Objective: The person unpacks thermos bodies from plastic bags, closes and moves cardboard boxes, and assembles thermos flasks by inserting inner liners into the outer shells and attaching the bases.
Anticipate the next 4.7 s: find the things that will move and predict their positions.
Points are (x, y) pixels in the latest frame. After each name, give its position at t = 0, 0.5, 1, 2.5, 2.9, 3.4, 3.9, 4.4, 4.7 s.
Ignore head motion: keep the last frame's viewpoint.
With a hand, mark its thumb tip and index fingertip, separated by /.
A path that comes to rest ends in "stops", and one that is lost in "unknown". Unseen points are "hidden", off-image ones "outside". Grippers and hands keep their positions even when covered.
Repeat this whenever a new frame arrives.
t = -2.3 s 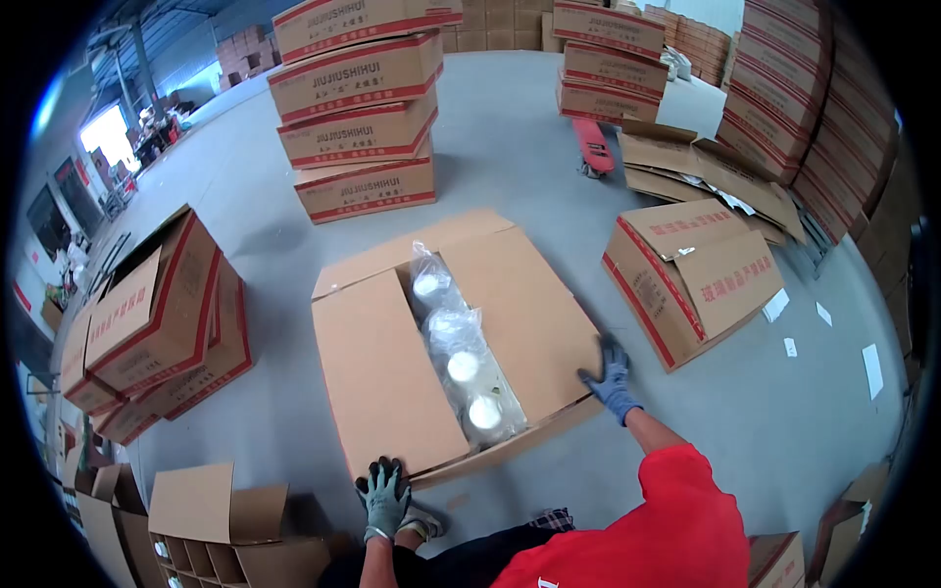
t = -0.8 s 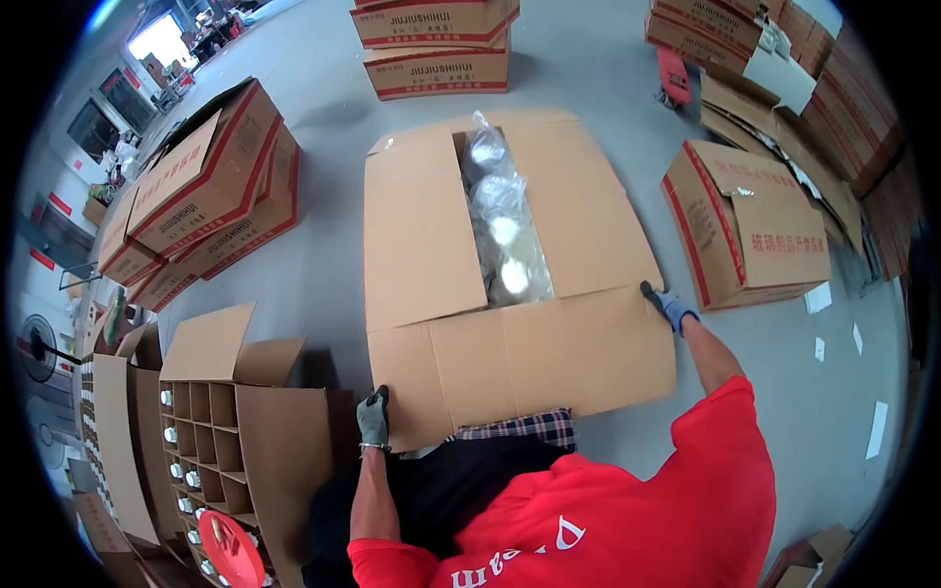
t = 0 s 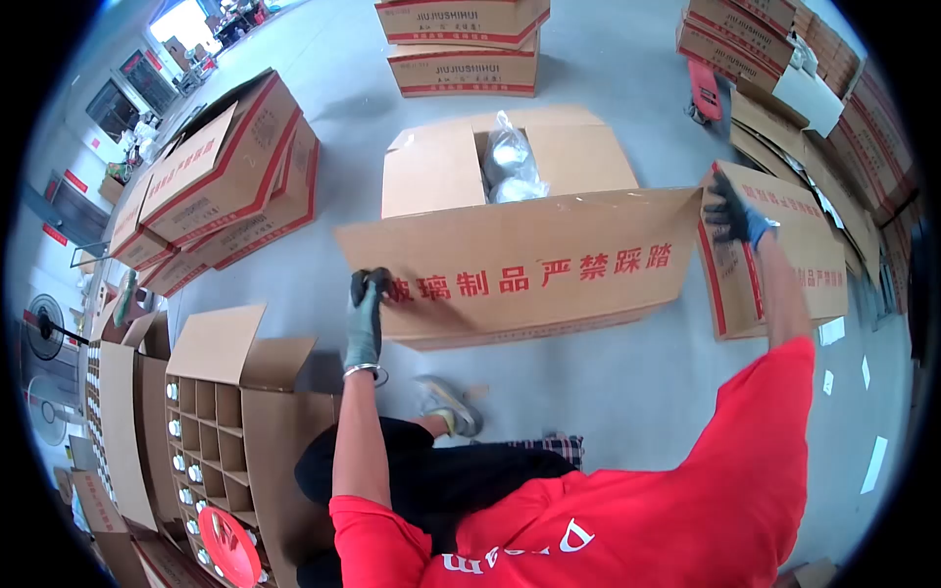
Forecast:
cardboard box with red print: (515, 235) (508, 221) (519, 251) (543, 291) (572, 281) (513, 313) (513, 313) hidden hidden
left hand: (379, 281)/(382, 273) (390, 289)/(358, 283) (371, 295)/(349, 295) (409, 342)/(394, 327) (389, 378)/(380, 369) (386, 430)/(370, 404) unknown
right hand: (722, 175)/(707, 195) (648, 291)/(669, 299) (702, 257)/(688, 245) (659, 225)/(666, 226) (705, 261)/(718, 258) (544, 370)/(550, 347) unknown

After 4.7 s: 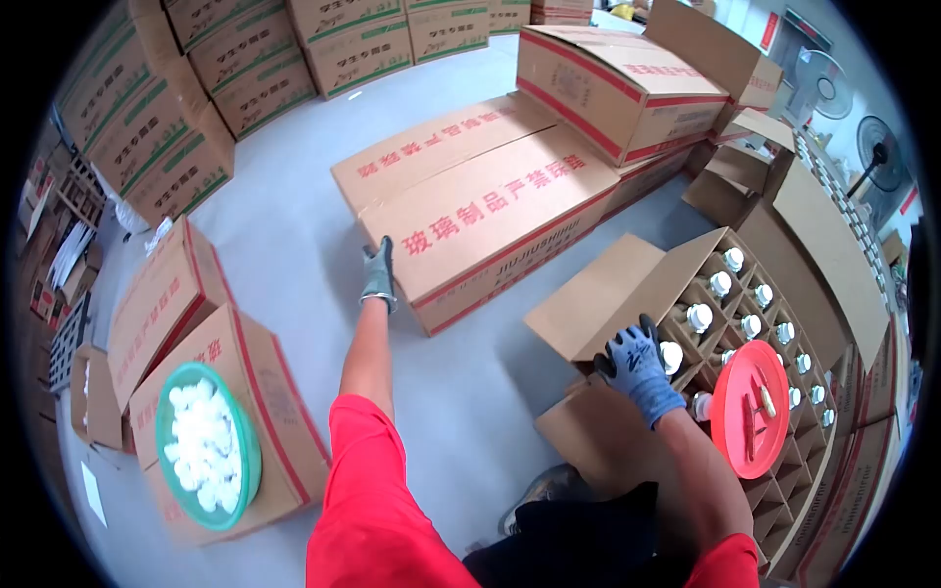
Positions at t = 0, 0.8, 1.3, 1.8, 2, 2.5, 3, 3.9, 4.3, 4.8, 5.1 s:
cardboard box of cream thermos bodies: (478, 206) (490, 232) (488, 224) (501, 245) (494, 274) (489, 287) (463, 314) (466, 308) (441, 325) (426, 303) (446, 283)
left hand: (387, 238)/(381, 240) (471, 360)/(494, 345) (537, 254)/(527, 228) (556, 322)/(549, 308) (570, 360)/(562, 349) (471, 383)/(463, 376) (341, 470)/(315, 445) (387, 428)/(382, 427) (356, 423)/(337, 416) (267, 250)/(258, 247) (287, 223)/(266, 208)
right hand: (602, 359)/(614, 353) (599, 362)/(611, 352) (599, 361)/(611, 350) (600, 366)/(610, 348) (596, 367)/(606, 345) (598, 361)/(607, 343) (537, 375)/(532, 357) (521, 401)/(525, 397) (495, 414)/(495, 405) (540, 324)/(530, 302) (620, 193)/(620, 158)

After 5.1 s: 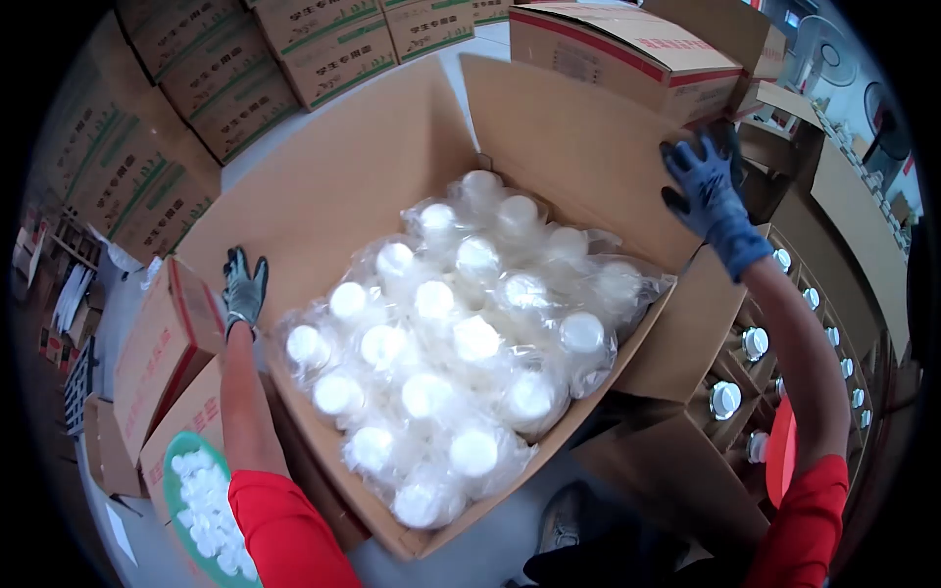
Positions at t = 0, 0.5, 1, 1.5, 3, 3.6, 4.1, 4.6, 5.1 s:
cardboard box of cream thermos bodies: (456, 323) (477, 326) (489, 346) (486, 355) hidden hidden hidden hidden hidden
left hand: (265, 266)/(240, 251) (303, 298)/(293, 317) (298, 342)/(286, 343) (330, 299)/(318, 291) (780, 577)/(784, 568) (784, 579)/(786, 573) (785, 581)/(789, 574) stops
right hand: (664, 202)/(662, 156) (633, 261)/(650, 213) (645, 269)/(640, 237) (656, 295)/(656, 283) unknown

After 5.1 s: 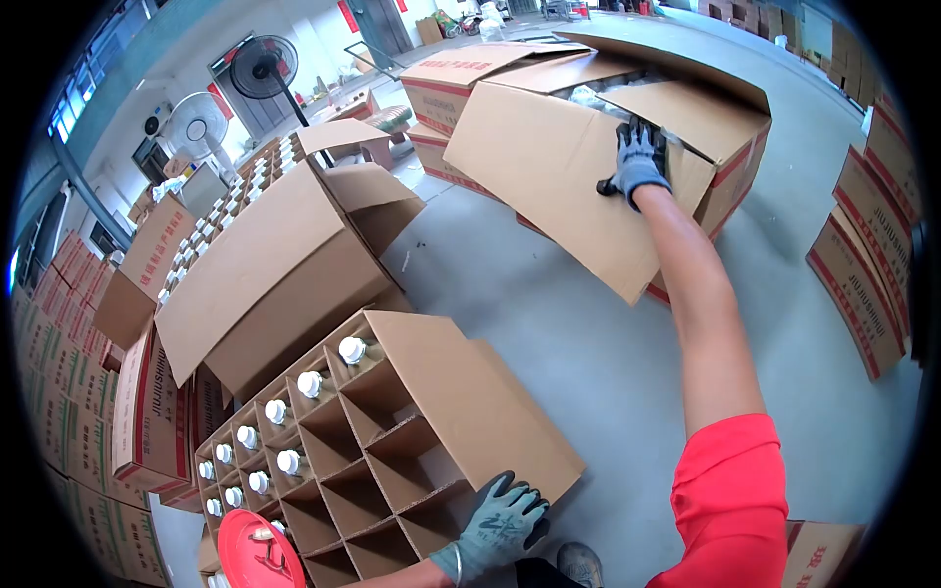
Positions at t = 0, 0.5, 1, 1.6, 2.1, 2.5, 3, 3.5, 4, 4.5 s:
cardboard box of bagged white thermos bodies: (615, 154) (605, 156) (601, 207) (605, 431) (619, 425) (676, 458) (674, 439) (637, 400) (636, 392) (628, 394)
left hand: (544, 528)/(547, 506) (543, 526)/(544, 508) (542, 524)/(539, 514) (538, 516)/(541, 494) (532, 504)/(531, 494) (535, 504)/(534, 494) (543, 450)/(531, 438) (453, 264)/(437, 224) (464, 354)/(450, 329) (470, 345)/(464, 291)
right hand: (603, 185)/(625, 125) (605, 194)/(623, 135) (628, 268)/(641, 227) (554, 567)/(568, 560) (577, 494)/(588, 475) outside outside outside (790, 580)/(803, 571) (791, 569)/(803, 557)

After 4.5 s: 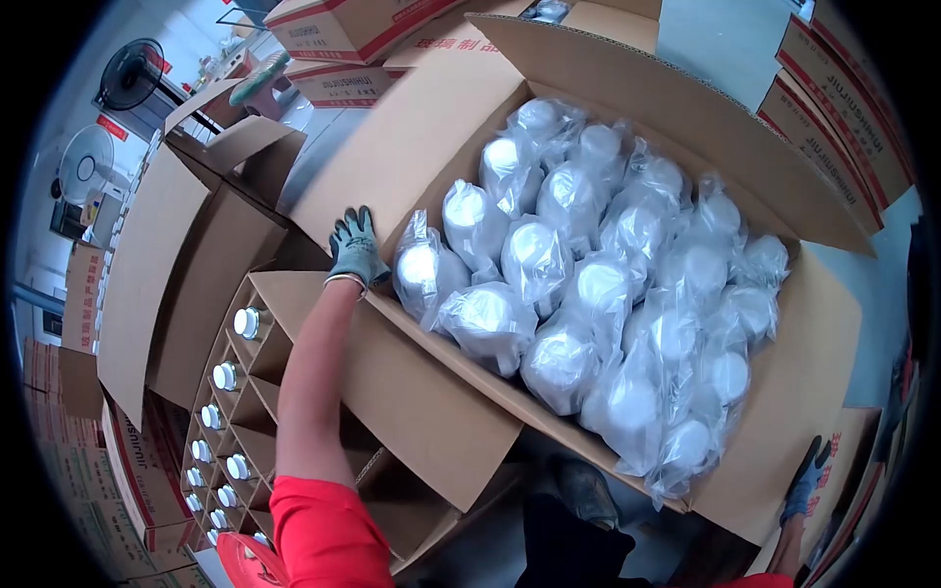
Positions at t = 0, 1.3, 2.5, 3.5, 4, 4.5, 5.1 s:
cardboard box of bagged white thermos bodies: (588, 279) (614, 280) (619, 271) (608, 376) stops
red plastic dish with tools: (250, 563) (250, 563) (250, 563) (250, 563) (250, 563) (282, 526) (306, 538)
left hand: (385, 267)/(361, 207) (399, 268)/(383, 259) (461, 361)/(457, 322) outside outside outside outside
right hand: (815, 451)/(824, 437) (855, 433)/(848, 432) (762, 184)/(778, 176) outside outside (325, 532)/(324, 537) outside

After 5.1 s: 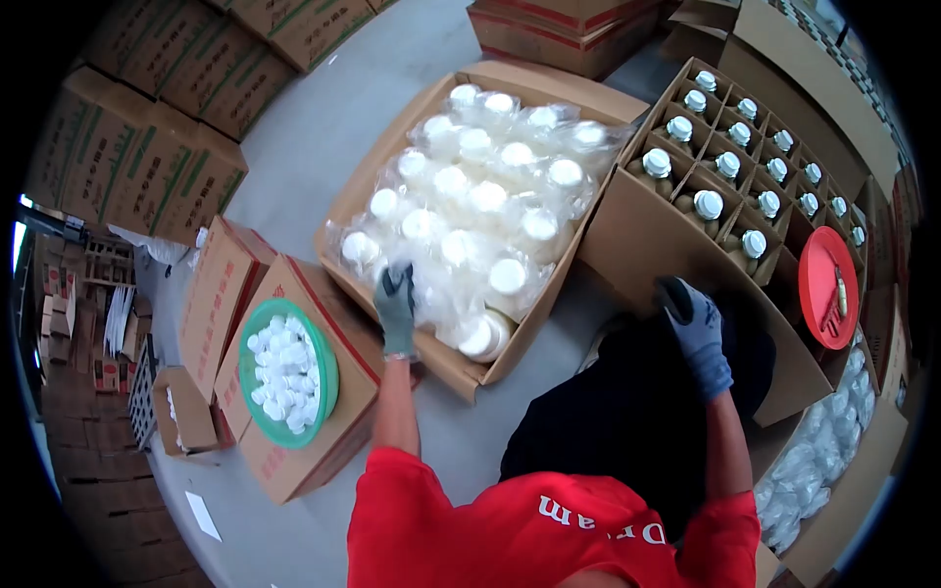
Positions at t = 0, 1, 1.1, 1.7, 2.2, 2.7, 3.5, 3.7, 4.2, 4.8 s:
bunch of clear plastic bags: (438, 298) (622, 308) (617, 305) (608, 327) (596, 279) (586, 290) (523, 292) (566, 286) (534, 277) (658, 250)
left hand: (428, 281)/(418, 271) (491, 255)/(452, 242) (483, 253)/(466, 248) (539, 207)/(486, 192) (583, 260)/(588, 250) (425, 211)/(379, 201) (540, 295)/(553, 277) (404, 235)/(394, 225) (422, 260)/(428, 253) (551, 294)/(550, 270)
right hand: (664, 307)/(670, 284) (643, 286)/(637, 277) (629, 291)/(619, 274) (629, 317)/(628, 311) (603, 260)/(592, 231) (633, 303)/(634, 301) (595, 306)/(577, 281) (606, 302)/(597, 287) (594, 269)/(584, 254) (724, 317)/(718, 300)

